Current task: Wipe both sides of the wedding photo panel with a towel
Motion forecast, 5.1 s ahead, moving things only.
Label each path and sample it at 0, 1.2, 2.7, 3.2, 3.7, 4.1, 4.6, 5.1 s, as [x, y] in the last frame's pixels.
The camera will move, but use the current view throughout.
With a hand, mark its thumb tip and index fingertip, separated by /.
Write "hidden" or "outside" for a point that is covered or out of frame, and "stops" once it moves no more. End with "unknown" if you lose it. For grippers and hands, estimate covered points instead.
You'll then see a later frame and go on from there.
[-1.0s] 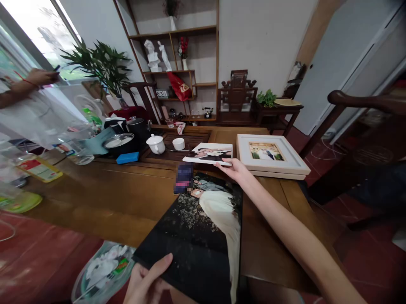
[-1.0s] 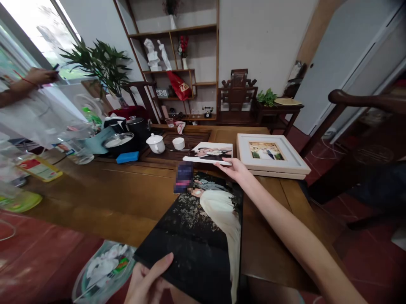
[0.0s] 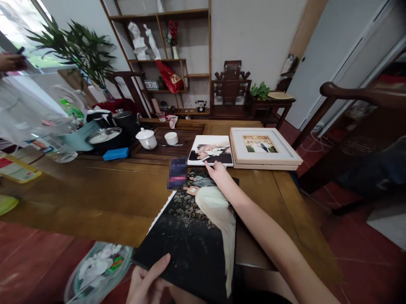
large black wedding photo panel: [195, 228] [231, 238] [279, 213] [259, 209] stops
white towel: [162, 211] [162, 211] hidden [184, 225] [185, 222] [191, 213] [216, 188] [212, 194]
left hand: [173, 255]/[164, 251] [174, 242]/[173, 218] unknown
right hand: [217, 155]/[215, 156] [274, 205]/[262, 196] [321, 229]/[316, 217] [293, 224]/[298, 225] [275, 199]/[275, 186] [272, 200]/[269, 189] stops

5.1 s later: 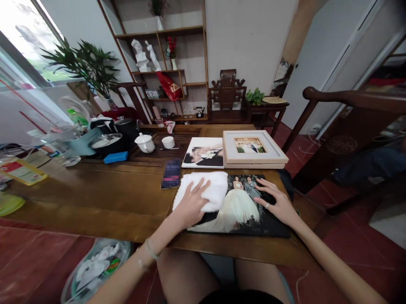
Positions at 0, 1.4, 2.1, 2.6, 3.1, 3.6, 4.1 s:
white towel: [202, 192] [204, 194] [202, 181] [210, 201] [207, 216] [207, 187] [221, 187]
left hand: [201, 211]/[207, 207] [210, 209]/[214, 203] [209, 195]/[214, 189] [218, 222]/[222, 215] [216, 239]/[219, 232] [215, 204]/[218, 198] [236, 205]/[237, 196]
right hand: [256, 198]/[253, 187] [256, 197]/[253, 186] [256, 197]/[253, 186] [256, 196]/[253, 185] [257, 195]/[253, 185] [256, 194]/[253, 184] [261, 190]/[254, 182]

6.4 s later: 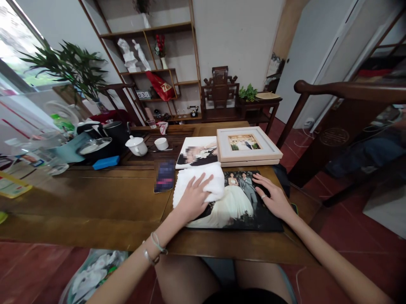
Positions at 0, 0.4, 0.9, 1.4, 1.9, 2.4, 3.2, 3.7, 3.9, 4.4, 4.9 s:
white towel: [199, 184] [197, 202] [198, 221] [198, 181] [199, 216] [198, 189] [206, 202] [214, 182] [224, 206] [226, 181] [240, 216]
left hand: [207, 202]/[211, 198] [201, 225]/[204, 223] [200, 246]/[202, 241] [202, 196]/[204, 191] [199, 242]/[203, 237] [197, 207]/[201, 205] [212, 228]/[216, 222] [224, 200]/[228, 193] [233, 232]/[236, 222] [236, 198]/[237, 191] [257, 242]/[255, 230]

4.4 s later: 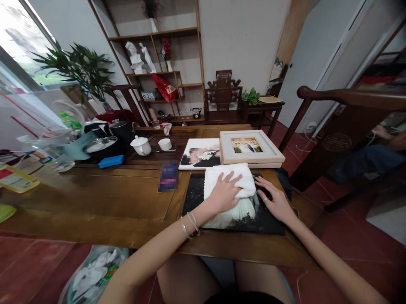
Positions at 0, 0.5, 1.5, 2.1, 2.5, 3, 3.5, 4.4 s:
white towel: [229, 182] [242, 217] [239, 179] [202, 184] [205, 213] [201, 203] [201, 182] [200, 182]
left hand: [238, 199]/[239, 192] [259, 244]/[257, 232] [256, 187]/[254, 184] [207, 200]/[209, 200] [206, 239]/[211, 237] [202, 225]/[206, 222] [206, 199]/[208, 194] [209, 197]/[210, 192]

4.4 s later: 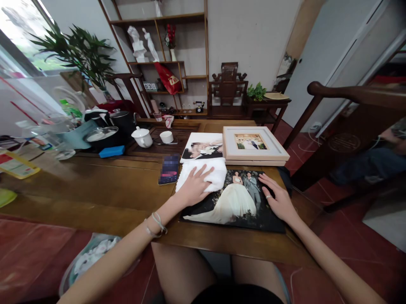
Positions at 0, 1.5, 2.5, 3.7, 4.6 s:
white towel: [202, 177] [235, 193] [227, 215] [219, 206] [210, 208]
left hand: [210, 192]/[211, 187] [247, 217]/[244, 208] [243, 233]/[241, 228] [230, 230]/[228, 225] [218, 243]/[221, 236]

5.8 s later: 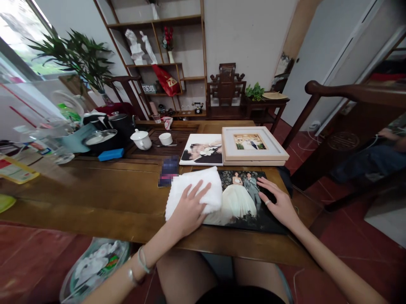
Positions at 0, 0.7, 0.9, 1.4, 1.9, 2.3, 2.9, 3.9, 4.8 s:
white towel: [195, 193] [198, 180] [209, 219] [201, 178] [212, 199] [218, 202] [237, 195] [233, 210] [208, 178]
left hand: [206, 213]/[205, 211] [209, 196]/[210, 191] [219, 245]/[218, 236] [208, 194]/[210, 190] [221, 221]/[224, 214] [229, 227]/[230, 217] [256, 212]/[254, 202] [244, 235]/[244, 226] [218, 192]/[219, 188]

